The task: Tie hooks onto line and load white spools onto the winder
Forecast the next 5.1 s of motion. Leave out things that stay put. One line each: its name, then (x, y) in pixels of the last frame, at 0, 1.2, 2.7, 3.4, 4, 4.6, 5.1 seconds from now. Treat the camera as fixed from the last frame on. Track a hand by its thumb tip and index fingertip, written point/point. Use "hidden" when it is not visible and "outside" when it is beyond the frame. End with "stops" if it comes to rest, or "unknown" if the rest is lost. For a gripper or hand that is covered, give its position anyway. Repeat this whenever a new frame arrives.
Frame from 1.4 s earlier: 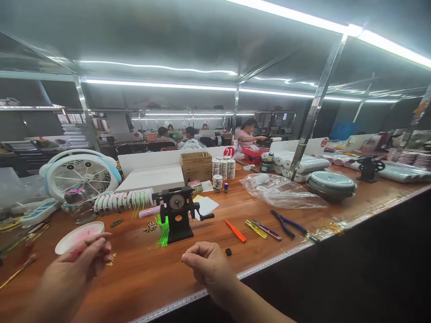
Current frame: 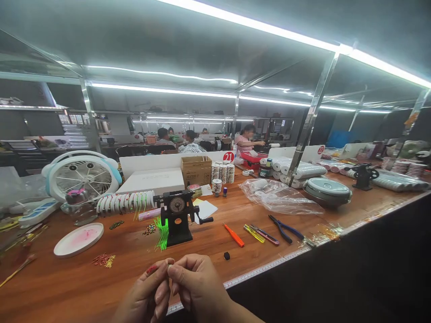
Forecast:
thin fishing line with small beads: hidden (180, 265) (181, 264) (179, 271) (179, 264) (183, 261) (177, 275)
small red tackle beads: (152, 268) (162, 258) (170, 254) (171, 255) (173, 262) (166, 259) (158, 265)
left hand: (170, 262)/(164, 280) (178, 250)/(179, 258) (179, 256)/(180, 268) (180, 257)/(175, 267) (186, 263)/(182, 273) (175, 255)/(171, 266) (177, 256)/(174, 269)
right hand: (170, 266)/(175, 286) (183, 262)/(189, 266) (183, 260)/(189, 265) (181, 274)/(187, 273) (177, 263)/(180, 264) (188, 256)/(190, 265) (183, 280)/(179, 283)

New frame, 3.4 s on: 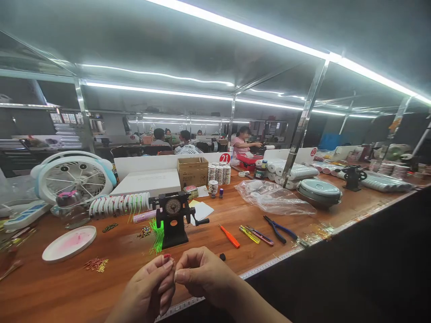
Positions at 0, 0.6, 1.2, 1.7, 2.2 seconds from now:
thin fishing line with small beads: (174, 275) (174, 267) (178, 264) (172, 278) (197, 263)
small red tackle beads: (166, 257) (168, 265) (161, 263) (153, 268) (157, 275)
left hand: (176, 260)/(170, 271) (181, 265)/(177, 276) (170, 258)/(166, 269) (172, 258)/(169, 272) (174, 272)/(174, 282)
right hand: (176, 277)/(182, 276) (173, 266)/(175, 267) (183, 258)/(185, 268) (178, 283)/(174, 286) (196, 250)/(190, 247)

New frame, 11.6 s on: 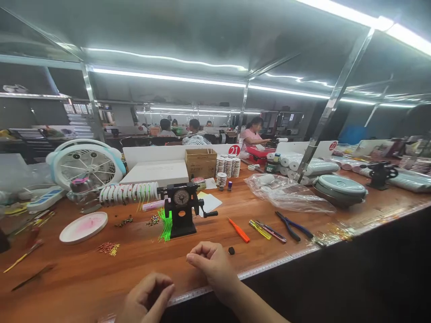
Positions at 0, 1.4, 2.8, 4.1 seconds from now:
thin fishing line with small beads: hidden (179, 247) (182, 244) (173, 256)
left hand: (168, 274)/(170, 277) (167, 246)/(168, 238) (172, 248)/(174, 242) (175, 247)/(176, 253)
right hand: (185, 258)/(190, 265) (184, 248)/(188, 251) (187, 242)/(193, 246) (176, 261)/(181, 263)

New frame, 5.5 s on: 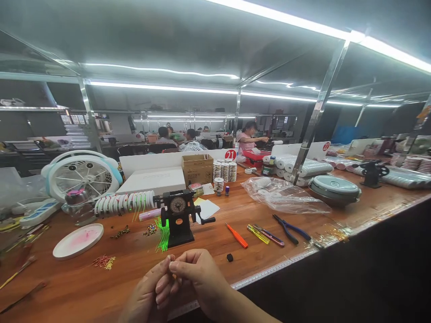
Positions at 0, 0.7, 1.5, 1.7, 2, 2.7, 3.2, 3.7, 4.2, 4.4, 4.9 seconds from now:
thin fishing line with small beads: (170, 265) (174, 268) (197, 266) (197, 268) (198, 266) (198, 266) (199, 266) (199, 266) (199, 266) (198, 266) (179, 259)
tiny gold hook fitting: hidden hidden hidden hidden hidden hidden hidden hidden hidden (102, 272) (167, 264)
left hand: (173, 259)/(167, 285) (167, 256)/(168, 258) (165, 287)/(169, 298) (137, 279)/(138, 278) (99, 282)/(105, 276) (98, 273)/(99, 281) (97, 276)/(102, 278) (100, 277)/(102, 283) (102, 270)/(103, 276) (106, 269)/(105, 272) (166, 265)/(160, 262)
right hand: (172, 267)/(175, 278) (177, 266)/(181, 273) (155, 303)/(159, 290) (165, 295)/(171, 302) (165, 301)/(170, 309) (167, 303)/(173, 312) (168, 302)/(173, 312) (167, 304)/(173, 312) (167, 313)/(167, 322) (166, 319)/outside (185, 249)/(189, 258)

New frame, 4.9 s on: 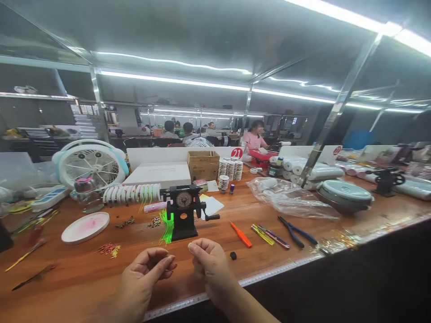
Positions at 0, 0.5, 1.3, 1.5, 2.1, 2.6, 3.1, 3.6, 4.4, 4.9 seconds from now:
thin fishing line with small beads: (183, 252) (186, 240) (182, 244) (186, 243) (188, 242) (195, 241) (190, 238) (186, 238) (182, 245) (182, 249)
tiny gold hook fitting: (171, 257) (184, 240) (181, 245) (185, 246) (186, 244) (184, 242) hidden hidden (181, 245) (181, 244)
left hand: (171, 257)/(164, 254) (188, 241)/(170, 236) (188, 247)/(176, 241) (188, 248)/(177, 240) (185, 244)/(186, 246) (188, 241)/(184, 245) (184, 250)/(188, 253) (184, 252)/(188, 261) (182, 244)/(182, 249) (181, 244)/(181, 247)
right hand: (190, 243)/(194, 252) (187, 237)/(190, 248) (184, 238)/(192, 244) (187, 237)/(189, 245) (195, 230)/(195, 244) (206, 218)/(204, 227) (191, 221)/(192, 222) (189, 238)/(185, 231) (195, 235)/(190, 242) (191, 239)/(187, 245)

